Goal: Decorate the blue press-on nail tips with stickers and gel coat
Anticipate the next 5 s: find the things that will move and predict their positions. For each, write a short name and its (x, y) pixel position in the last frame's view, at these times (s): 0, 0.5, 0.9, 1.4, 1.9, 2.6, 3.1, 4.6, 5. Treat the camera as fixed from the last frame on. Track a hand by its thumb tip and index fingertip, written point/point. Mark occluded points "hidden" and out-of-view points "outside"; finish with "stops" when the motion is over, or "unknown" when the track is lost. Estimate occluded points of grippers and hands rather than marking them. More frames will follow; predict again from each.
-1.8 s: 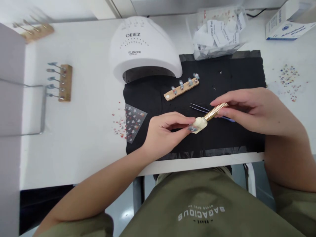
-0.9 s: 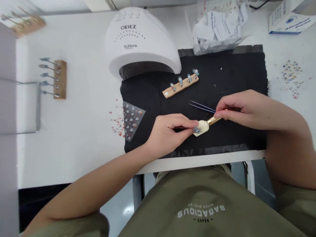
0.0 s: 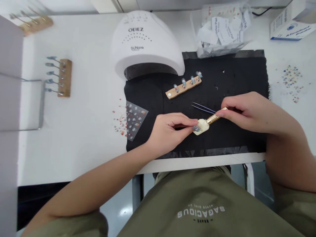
cream gel polish bottle with gold cap: (208, 122) (208, 122) (209, 123) (207, 116) (208, 117) (243, 76) (242, 75) (245, 73) (245, 73)
blue nail tip on metal stand: (196, 128) (196, 128) (198, 130) (197, 135) (196, 135) (181, 114) (180, 108) (173, 88) (170, 90)
left hand: (194, 127)/(200, 126) (195, 126)/(200, 126) (195, 127)/(201, 128) (199, 134)/(201, 132) (200, 134)/(201, 132) (195, 122)/(187, 115) (191, 114)/(182, 106) (172, 95)/(168, 85) (169, 97)/(168, 85)
right hand: (215, 113)/(233, 118) (218, 118)/(217, 114) (217, 113)/(219, 115) (218, 109)/(217, 109) (215, 115)/(222, 116) (227, 90)/(229, 74) (232, 86)/(241, 70) (200, 80)/(197, 78) (200, 78)/(197, 79)

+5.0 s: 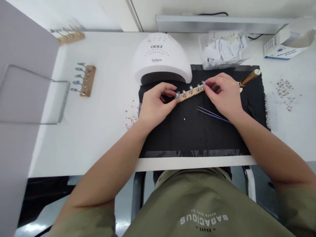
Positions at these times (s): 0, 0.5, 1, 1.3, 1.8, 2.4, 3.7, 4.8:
wooden holder with clear nail tips: (71, 38) (71, 38) (71, 38) (71, 38) (71, 38) (71, 38) (68, 32) (101, 36)
left hand: (177, 101)/(177, 90) (175, 100)/(177, 90) (177, 100)/(177, 90) (178, 102)/(178, 90) (175, 100)/(177, 90) (177, 101)/(176, 89) (100, 46)/(91, 38) (92, 45)/outside
right hand: (204, 86)/(202, 86) (206, 89)/(202, 86) (205, 89)/(204, 83) (205, 90)/(204, 71) (204, 89)/(206, 70) (205, 89)/(205, 71) (203, 92)/(208, 70) (203, 92)/(211, 65)

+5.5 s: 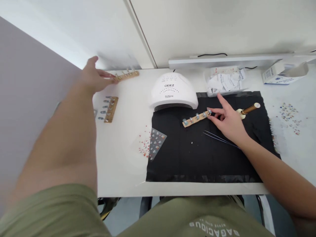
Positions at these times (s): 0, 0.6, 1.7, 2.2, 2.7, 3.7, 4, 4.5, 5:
wooden holder with clear nail tips: (126, 76) (107, 75) (174, 163) (197, 159) stops
left hand: (121, 86)/(94, 59) (100, 80)/(54, 51) (158, 176)/(146, 162) (180, 170)/(179, 154) (92, 134)/(89, 126) (125, 138)/(129, 130) (88, 143)/(87, 136) (48, 146)/(40, 137) (103, 127)/(100, 115)
right hand: (208, 116)/(215, 93) (208, 118)/(214, 92) (208, 118)/(216, 92) (208, 118)/(217, 92) (208, 119)/(219, 93) (207, 119)/(222, 93) stops

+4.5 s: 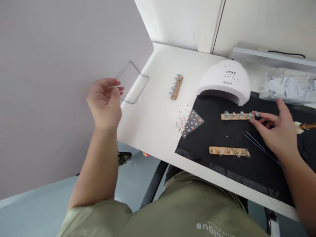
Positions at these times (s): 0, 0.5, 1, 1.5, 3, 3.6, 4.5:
left hand: (120, 90)/(116, 81) (150, 93)/(149, 82) (156, 94)/(150, 82) (159, 91)/(156, 76) (168, 69)/(162, 50) (177, 55)/(171, 57) (178, 60)/(176, 52)
right hand: (248, 121)/(275, 99) (249, 121)/(275, 99) (249, 120)/(275, 99) (248, 120)/(274, 99) (248, 119)/(268, 99) stops

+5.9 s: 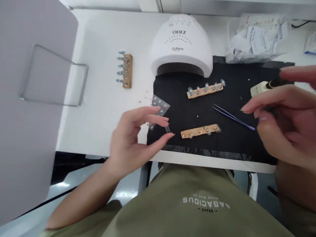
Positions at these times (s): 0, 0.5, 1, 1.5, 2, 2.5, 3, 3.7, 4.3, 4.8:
clear nail tip: (167, 129) (181, 135) (183, 136) (182, 137) (183, 137) (182, 137) (183, 137) (184, 137) (178, 137) (179, 137)
left hand: (169, 135)/(162, 110) (181, 140)/(182, 122) (183, 138)/(185, 122) (184, 139)/(186, 123) (184, 139)/(184, 125) (185, 140)/(185, 127) (184, 138)/(186, 123) (186, 138)/(185, 136) (175, 138)/(175, 131) (175, 136)/(177, 137)

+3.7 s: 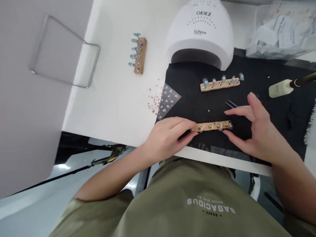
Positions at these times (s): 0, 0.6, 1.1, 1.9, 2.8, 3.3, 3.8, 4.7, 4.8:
clear nail tip: (194, 129) (186, 129) (187, 129) (186, 121) (192, 119) (232, 138) (234, 137) (239, 135) (233, 132)
left hand: (195, 131)/(195, 128) (184, 130)/(184, 122) (184, 128)/(185, 129) (181, 125)/(189, 116) (189, 116)/(188, 111) (232, 134)/(232, 125) (231, 133)/(237, 125) (234, 130)/(231, 119) (221, 122)/(220, 112)
right hand: (227, 129)/(249, 89) (227, 129)/(249, 88) (227, 129)/(251, 88) (226, 134)/(256, 93) (230, 134)/(262, 98) (229, 144)/(227, 137) (231, 141)/(231, 137) (231, 138)/(232, 135) (227, 136)/(227, 131)

